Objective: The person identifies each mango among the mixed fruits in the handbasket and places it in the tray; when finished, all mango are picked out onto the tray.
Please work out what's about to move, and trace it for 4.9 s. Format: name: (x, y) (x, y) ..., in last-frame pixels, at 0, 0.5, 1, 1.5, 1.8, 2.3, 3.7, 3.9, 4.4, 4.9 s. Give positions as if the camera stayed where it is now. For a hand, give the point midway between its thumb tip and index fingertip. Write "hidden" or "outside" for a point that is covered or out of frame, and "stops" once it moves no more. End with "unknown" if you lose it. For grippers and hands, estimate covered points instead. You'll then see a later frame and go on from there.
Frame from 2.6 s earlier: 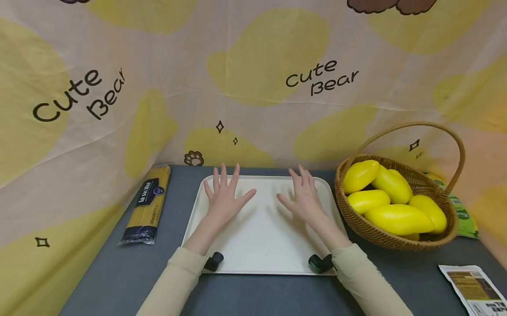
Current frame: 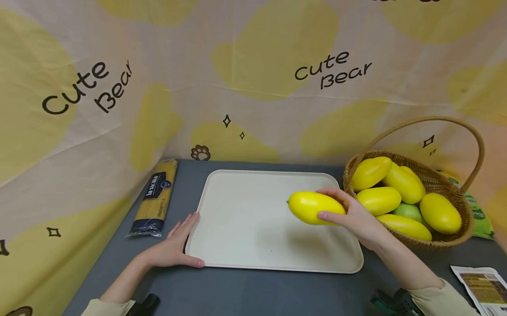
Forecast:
yellow mango: (316, 208) (273, 209) (252, 201) (239, 192) (232, 191) (226, 190) stops
right hand: (315, 203) (272, 203) (254, 192) (239, 182) (232, 181) (231, 179) (245, 177) (256, 174) (311, 187) (393, 171)

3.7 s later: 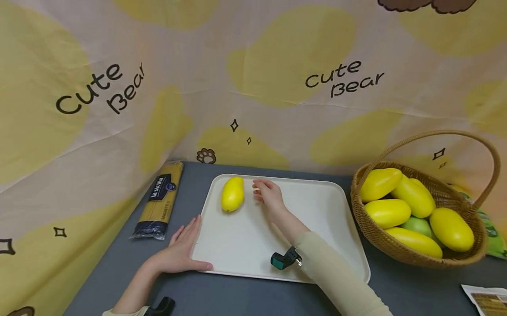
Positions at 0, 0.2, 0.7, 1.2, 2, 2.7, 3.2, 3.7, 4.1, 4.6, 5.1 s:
yellow mango: (413, 196) (413, 196) (413, 196) (413, 196) (414, 195) (427, 183) (414, 192) (360, 204) (316, 206) (283, 204) (272, 198)
right hand: (251, 182) (262, 180) (320, 195) (404, 182) (410, 189) (431, 181) (422, 189) (365, 199) (317, 202) (285, 200) (274, 192)

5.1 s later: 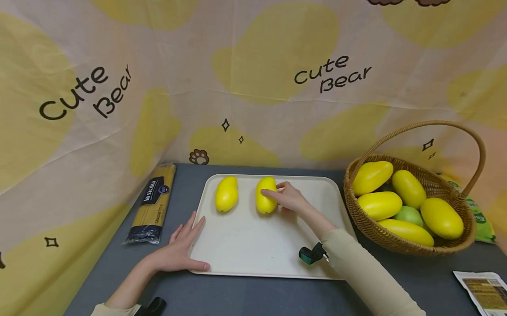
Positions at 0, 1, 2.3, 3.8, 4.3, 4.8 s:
yellow mango: (372, 177) (372, 177) (372, 177) (372, 175) (370, 184) (368, 195)
right hand: (268, 190) (263, 190) (296, 187) (384, 164) unknown

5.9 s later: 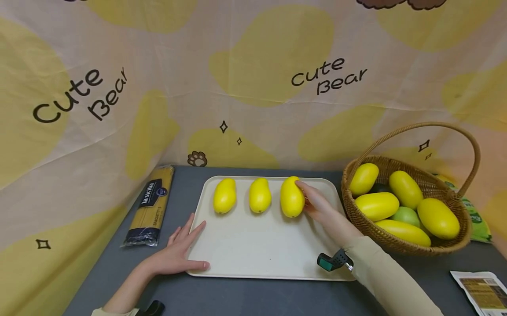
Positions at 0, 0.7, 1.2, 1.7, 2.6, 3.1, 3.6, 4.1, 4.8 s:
yellow mango: (438, 219) (438, 219) (438, 219) (438, 219) (438, 219) (438, 219) (438, 219) (432, 211) (424, 202)
right hand: (291, 184) (291, 182) (291, 183) (292, 184) (298, 188) (306, 200) (395, 190) unknown

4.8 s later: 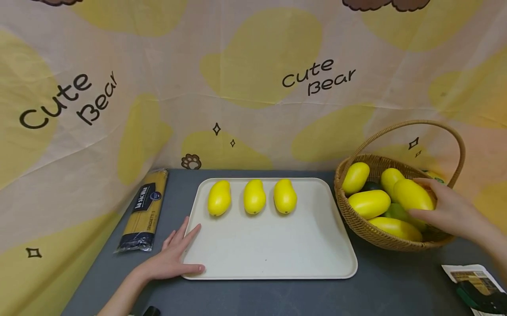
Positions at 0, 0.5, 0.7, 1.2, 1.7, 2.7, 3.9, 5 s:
yellow mango: (413, 198) (370, 198) (337, 205) (312, 204) (309, 197) stops
right hand: (408, 195) (368, 193) (332, 201) (307, 203) (305, 195) (306, 192) (301, 195) (365, 204)

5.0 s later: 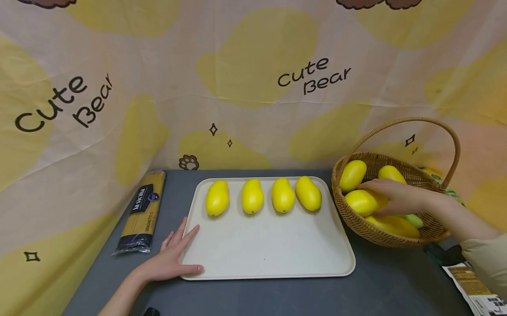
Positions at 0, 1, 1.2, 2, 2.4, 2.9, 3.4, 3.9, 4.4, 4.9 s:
yellow mango: (366, 202) (374, 197) (374, 197) (335, 193) (272, 219) (229, 240) (215, 247) (208, 246) (208, 247) (207, 252)
right hand: (362, 202) (373, 198) (374, 193) (337, 178) (272, 201) (225, 224) (210, 229) (205, 228) (205, 230) (202, 234)

